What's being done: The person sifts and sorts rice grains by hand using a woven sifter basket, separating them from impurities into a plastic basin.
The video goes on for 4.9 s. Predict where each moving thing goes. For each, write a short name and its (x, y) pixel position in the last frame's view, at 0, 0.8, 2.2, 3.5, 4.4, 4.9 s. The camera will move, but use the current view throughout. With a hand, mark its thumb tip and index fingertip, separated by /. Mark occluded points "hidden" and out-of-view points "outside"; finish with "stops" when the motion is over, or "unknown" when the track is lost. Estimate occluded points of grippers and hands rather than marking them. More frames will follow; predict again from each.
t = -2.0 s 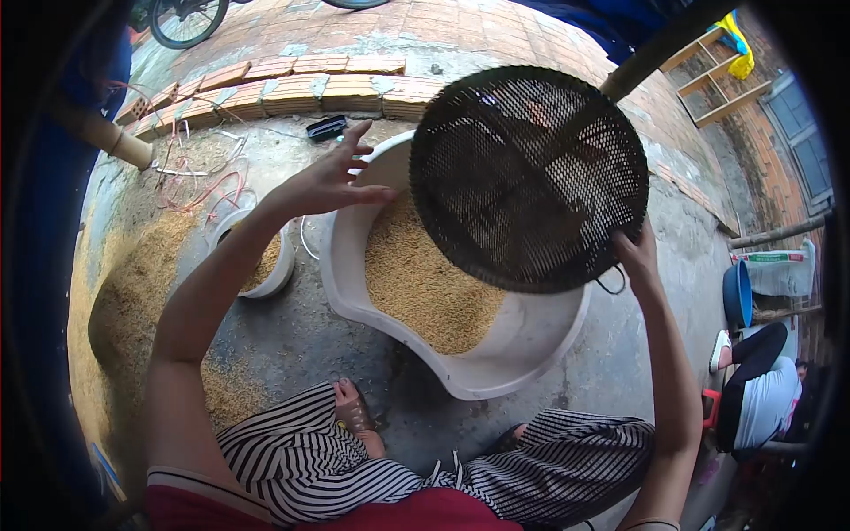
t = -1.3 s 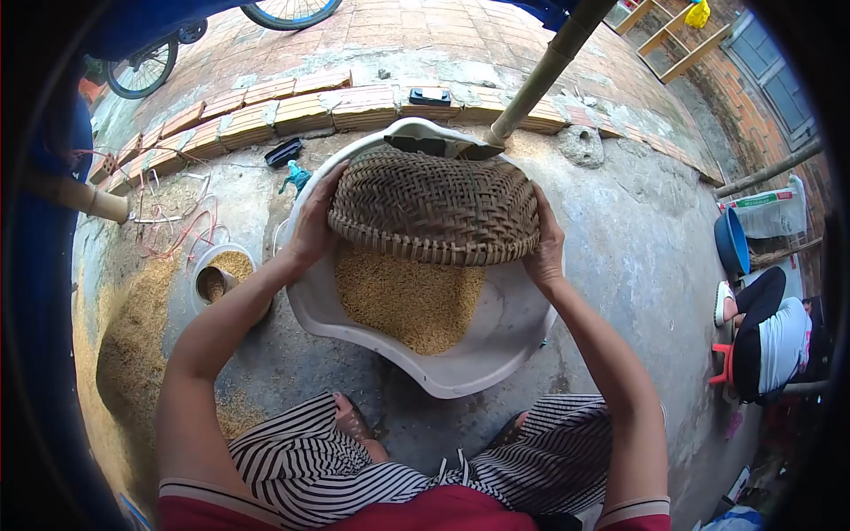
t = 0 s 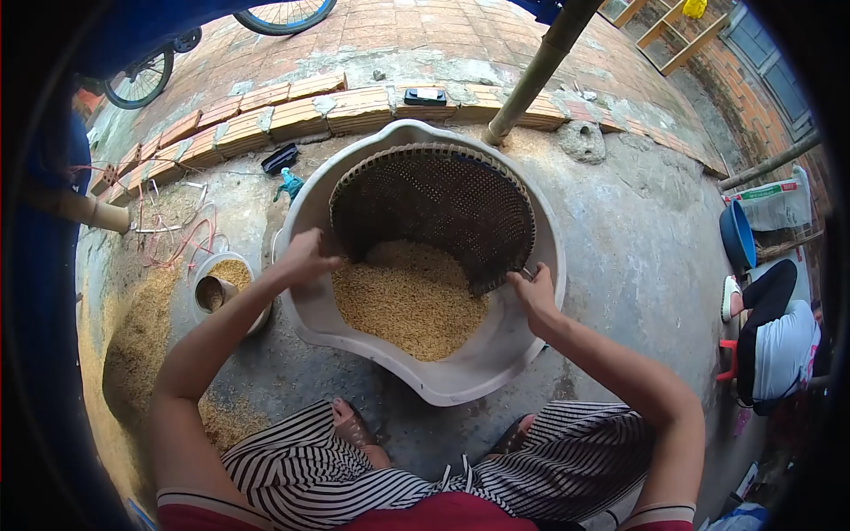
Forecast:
round woven sifter basket: (432, 216) (431, 216) (425, 223) (429, 183) (411, 236) (415, 201)
left hand: (344, 266)/(325, 243) (428, 254)/(427, 252) (344, 245)/(343, 239) (332, 204)/(337, 189) (312, 215)/(319, 224) (321, 226)/(326, 206)
right hand: (507, 272)/(538, 263) (443, 263)/(425, 261) (492, 266)/(495, 270) (500, 256)/(501, 252) (509, 271)/(506, 285) (514, 237)/(527, 223)

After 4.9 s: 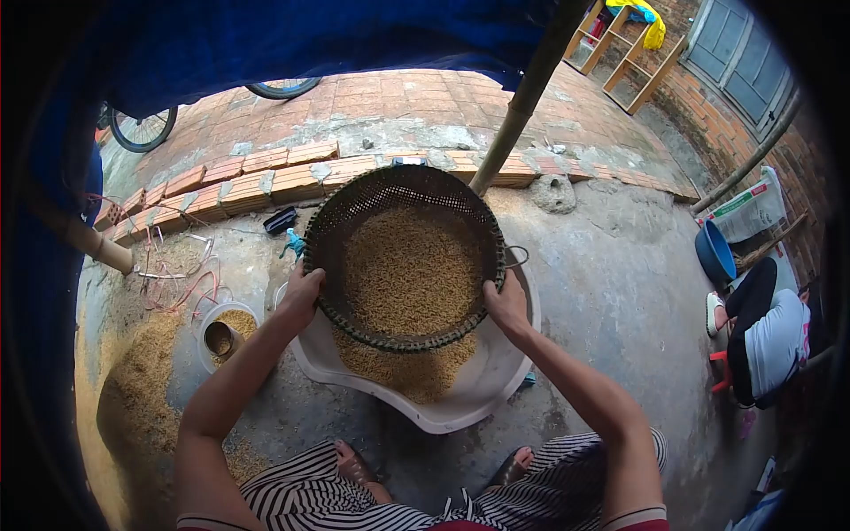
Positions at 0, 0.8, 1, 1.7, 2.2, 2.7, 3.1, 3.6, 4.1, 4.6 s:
round woven sifter basket: (405, 258) (401, 228) (404, 283) (416, 280) (420, 237) (427, 186) (415, 287) (424, 234) (425, 218) (425, 299)
left hand: (326, 279)/(330, 262) (313, 246)/(317, 223) (324, 291)/(328, 277) (334, 286)/(337, 269) (337, 244)/(341, 225) (315, 232)/(306, 182) (334, 298)/(340, 281) (339, 248)/(343, 225) (321, 261)/(309, 218) (348, 310)/(351, 296)
right hand: (490, 282)/(501, 271) (491, 258)/(505, 255) (493, 301)/(501, 310) (502, 302)/(509, 303) (505, 266)/(516, 260) (528, 258)/(538, 242) (497, 314)/(506, 321) (510, 271)/(518, 267) (518, 282)/(528, 264) (512, 321)/(512, 334)

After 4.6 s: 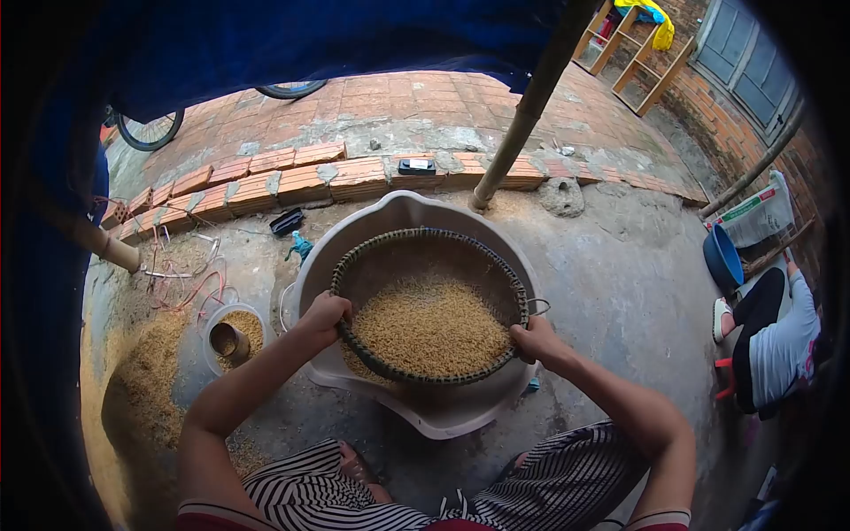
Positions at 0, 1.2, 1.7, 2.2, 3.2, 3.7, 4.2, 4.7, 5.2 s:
round woven sifter basket: (429, 305) (437, 338) (429, 333) (413, 256) (423, 206) (421, 293) (425, 300) (422, 322) (420, 291)
large white plastic basin: (416, 315) (416, 315) (416, 315) (416, 315) (416, 315) (416, 315) (416, 315) (417, 313) (418, 282)
left hand: (352, 315)/(355, 301) (348, 344)/(351, 332) (333, 339)/(334, 324) (312, 274)/(317, 242) (303, 231)/(296, 190) (335, 301)/(341, 277) (344, 311)/(344, 291) (417, 414)/(440, 397) (408, 366)/(424, 363)
right hand: (515, 329)/(516, 341) (532, 347)/(535, 363) (528, 351)/(529, 363) (512, 311)/(515, 297) (522, 297)/(520, 287) (510, 334)/(508, 345) (508, 327)/(506, 331) (491, 346)/(491, 357) (481, 316)/(480, 326)

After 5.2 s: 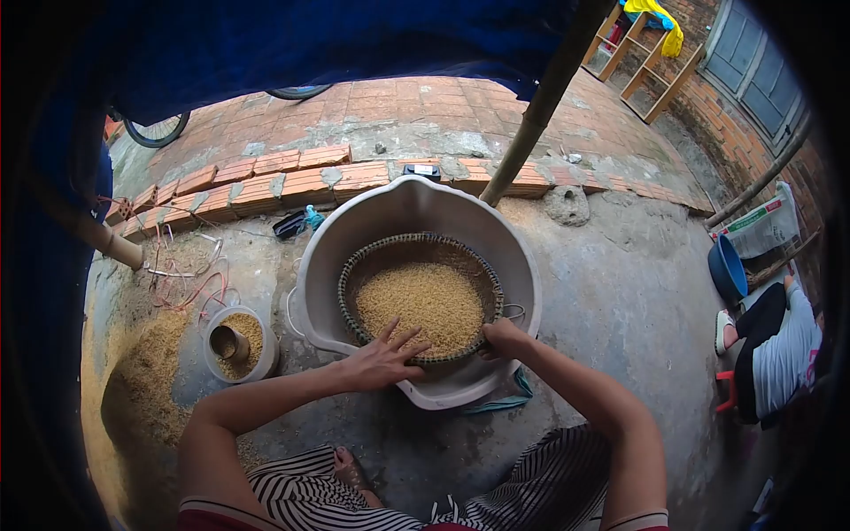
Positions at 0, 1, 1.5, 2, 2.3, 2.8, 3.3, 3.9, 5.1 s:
round woven sifter basket: (421, 300) (420, 263) (396, 276) (404, 242) (401, 257) (406, 284) (408, 220) (410, 184) (418, 186)
left hand: (406, 377)/(423, 373) (344, 275)/(346, 254) (314, 280)/(320, 268) (320, 252)/(324, 230) (311, 270)/(315, 243) (327, 291)/(329, 280) (316, 231)/(319, 204) (297, 236)/(298, 195) (302, 235)/(294, 193)
right hand: (482, 327)/(480, 337) (492, 302)/(500, 286) (465, 308)/(469, 288) (484, 281)/(492, 260) (486, 300)/(493, 275) (484, 311)/(496, 287) (489, 270)/(506, 242) (507, 260)/(529, 228) (513, 267)/(533, 238)

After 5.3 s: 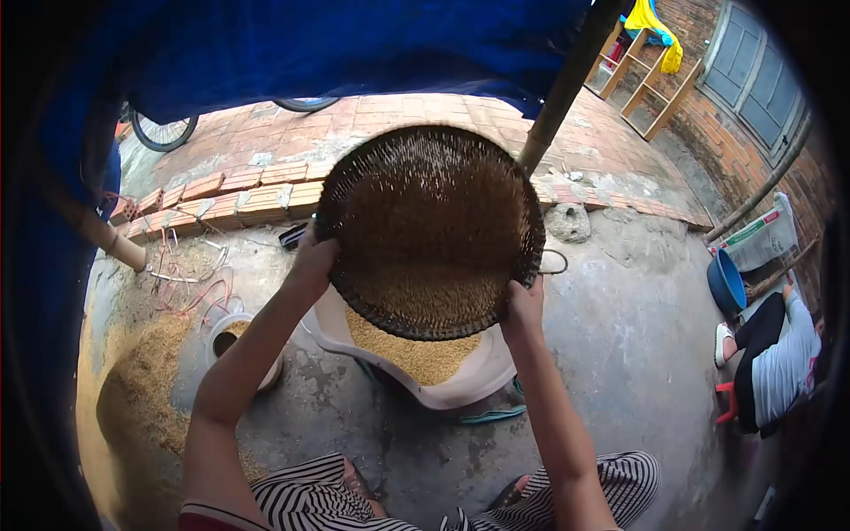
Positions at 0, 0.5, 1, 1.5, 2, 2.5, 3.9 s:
round woven sifter basket: (430, 232) (432, 211) (421, 280) (426, 280) (432, 199) (424, 219) (464, 232)
left hand: (341, 243)/(341, 215) (312, 250)/(307, 203) (336, 277)/(342, 262) (342, 276)/(347, 253) (318, 232)/(316, 185) (315, 246)/(316, 211) (338, 271)/(334, 220)
right hand: (509, 283)/(522, 257) (517, 292)/(537, 267) (492, 321)/(500, 299) (497, 313)/(503, 291) (510, 282)/(528, 255) (516, 289)/(522, 262) (553, 323)/(549, 313)

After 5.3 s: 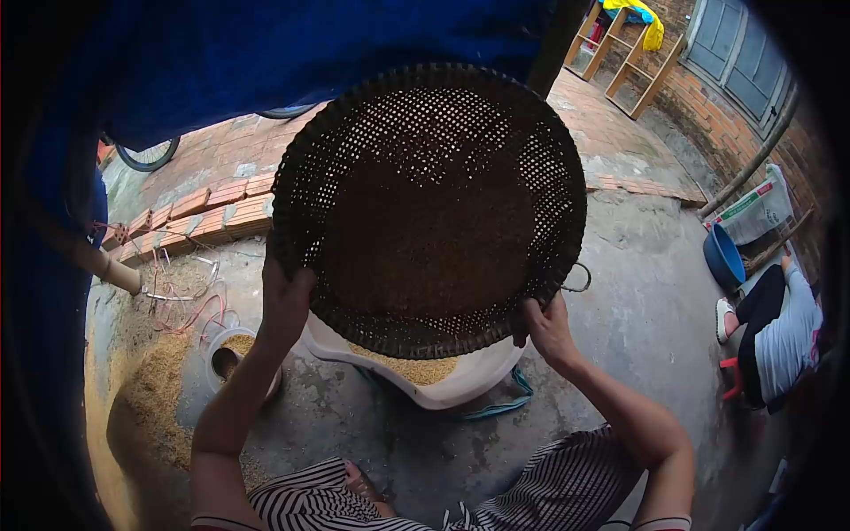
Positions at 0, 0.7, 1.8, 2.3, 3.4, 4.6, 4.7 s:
round woven sifter basket: (429, 211) (427, 223) (430, 311) (439, 342) (425, 281) (427, 216) (426, 259)
left hand: (310, 271)/(296, 218) (305, 268)/(295, 222) (340, 325)/(345, 308) (346, 345)/(352, 335) (334, 279)/(338, 252) (305, 256)/(298, 212) (330, 260)/(334, 233)
right hand: (529, 297)/(526, 293) (526, 309)/(525, 305) (527, 343)/(529, 357) (544, 353)/(541, 370) (514, 320)/(511, 328) (530, 300)/(532, 288) (522, 306)/(518, 306)

